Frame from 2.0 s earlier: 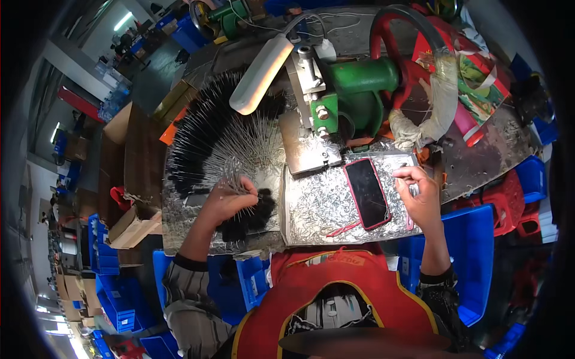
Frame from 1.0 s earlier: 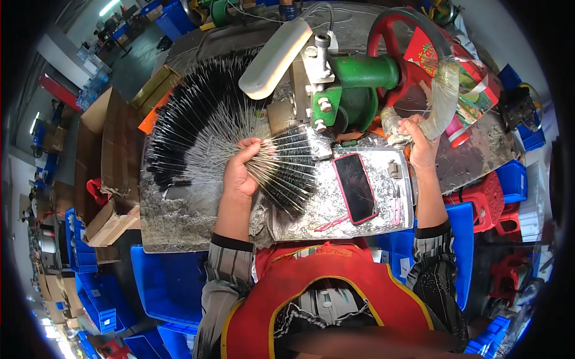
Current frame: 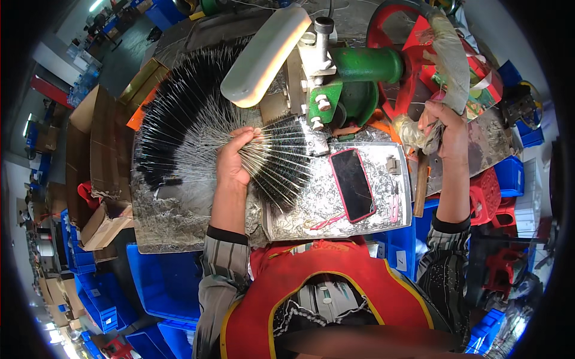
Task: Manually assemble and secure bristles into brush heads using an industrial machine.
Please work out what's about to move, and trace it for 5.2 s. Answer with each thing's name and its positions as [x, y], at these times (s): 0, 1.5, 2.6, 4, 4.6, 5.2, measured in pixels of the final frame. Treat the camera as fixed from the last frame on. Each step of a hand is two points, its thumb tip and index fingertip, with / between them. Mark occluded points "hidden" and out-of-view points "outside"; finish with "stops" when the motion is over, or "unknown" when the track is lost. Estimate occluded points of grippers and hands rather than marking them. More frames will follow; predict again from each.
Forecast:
right hand: [432, 104]/[430, 107] [423, 115]/[420, 118] [422, 113]/[419, 114] [432, 102]/[432, 105] [433, 105]/[431, 107] [415, 120]/[413, 118]

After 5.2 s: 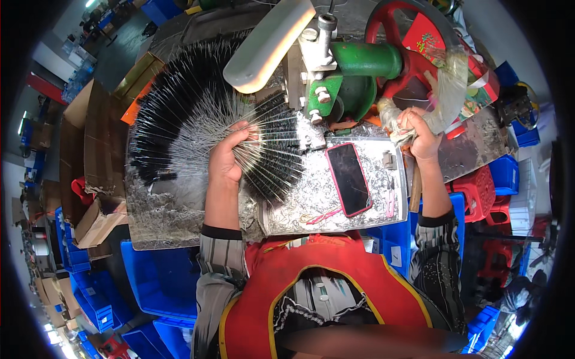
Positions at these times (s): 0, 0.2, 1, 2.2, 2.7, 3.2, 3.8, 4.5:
right hand: [410, 115]/[407, 113] [428, 97]/[426, 101] [428, 101]/[425, 105] [421, 108]/[419, 108] [415, 113]/[411, 122] [418, 111]/[416, 111] [424, 110]/[421, 109] [423, 106]/[420, 109]

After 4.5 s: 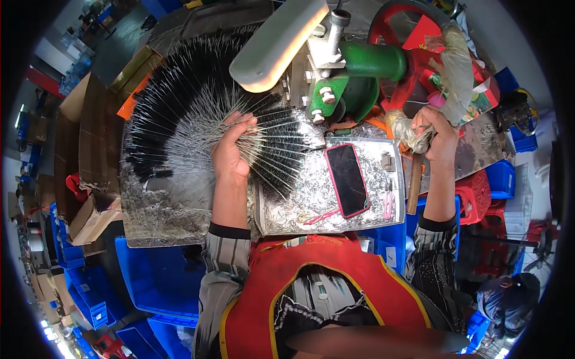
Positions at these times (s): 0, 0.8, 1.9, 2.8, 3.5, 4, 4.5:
left hand: [245, 125]/[239, 113] [255, 124]/[251, 116] [249, 119]/[243, 113] [243, 119]/[237, 113] [241, 114]/[235, 110] [240, 113]/[235, 111] [260, 131]/[253, 113]
right hand: [427, 110]/[424, 112] [411, 119]/[407, 128] [421, 118]/[418, 119] [430, 109]/[427, 109] [426, 111]/[423, 108] [415, 118]/[412, 123] [409, 118]/[403, 124]

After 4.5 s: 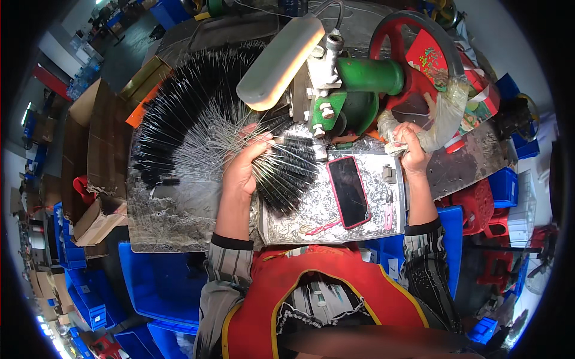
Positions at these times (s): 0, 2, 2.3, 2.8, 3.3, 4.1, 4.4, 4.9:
bundle of black wire-stem brushes: [275, 164] [269, 163] [274, 165] [267, 162] [264, 162] [264, 161] [265, 157] [264, 161]
left hand: [264, 144]/[258, 127] [251, 139]/[241, 129] [258, 138]/[249, 126] [247, 142]/[236, 122] [243, 141]/[232, 128] [246, 139]/[235, 127] [243, 139]/[233, 125] [243, 142]/[235, 130]
right hand: [407, 130]/[401, 136] [405, 128]/[401, 141] [406, 130]/[403, 142] [414, 128]/[410, 132] [418, 127]/[416, 124] [418, 127]/[415, 128] [418, 128]/[416, 139] [425, 121]/[424, 129]

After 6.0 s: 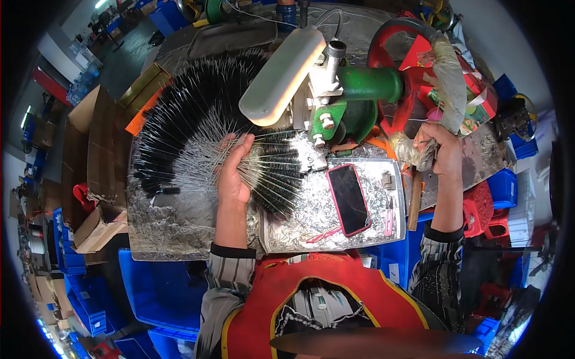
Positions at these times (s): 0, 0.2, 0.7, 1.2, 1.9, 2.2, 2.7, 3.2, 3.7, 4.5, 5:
bundle of black wire-stem brushes: [263, 166] [263, 167] [271, 172] [266, 174] [267, 172] [268, 171] [271, 171] [270, 170] [270, 169] [270, 173] [270, 177]
left hand: [243, 148]/[235, 135] [242, 148]/[235, 136] [253, 148]/[247, 133] [241, 154]/[235, 139] [245, 151]/[239, 137] [247, 150]/[239, 136] [256, 148]/[248, 132] [249, 149]/[242, 133] [250, 146]/[248, 132] [255, 150]/[255, 142] [256, 156]/[256, 149]
right hand: [429, 122]/[429, 138] [425, 128]/[424, 139] [423, 127]/[421, 131] [423, 130]/[423, 139] [426, 128]/[422, 130] [424, 128]/[420, 132] [407, 137]/[404, 147] [427, 123]/[426, 134] [422, 130]/[421, 129] [409, 140]/[406, 147] [405, 138]/[398, 143]

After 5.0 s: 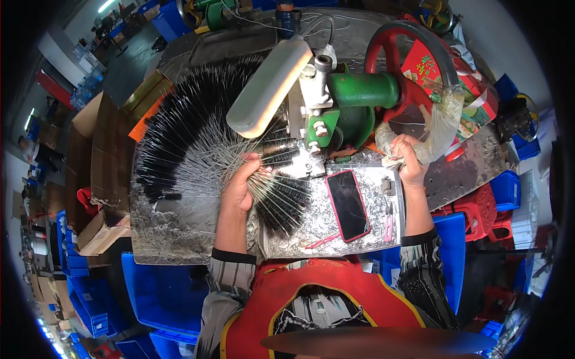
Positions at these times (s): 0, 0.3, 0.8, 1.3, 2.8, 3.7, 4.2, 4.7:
left hand: [256, 163]/[256, 156] [253, 156]/[251, 149] [254, 155]/[254, 149] [254, 155]/[254, 149] [254, 158]/[252, 149] [257, 157]/[254, 149] [262, 151]/[260, 144] [263, 150]/[261, 142]
right hand: [404, 143]/[397, 149] [412, 143]/[408, 150] [420, 137]/[418, 139] [420, 136]/[420, 146] [425, 131]/[425, 146] [428, 124]/[431, 142] [425, 130]/[420, 133] [427, 129]/[424, 137]

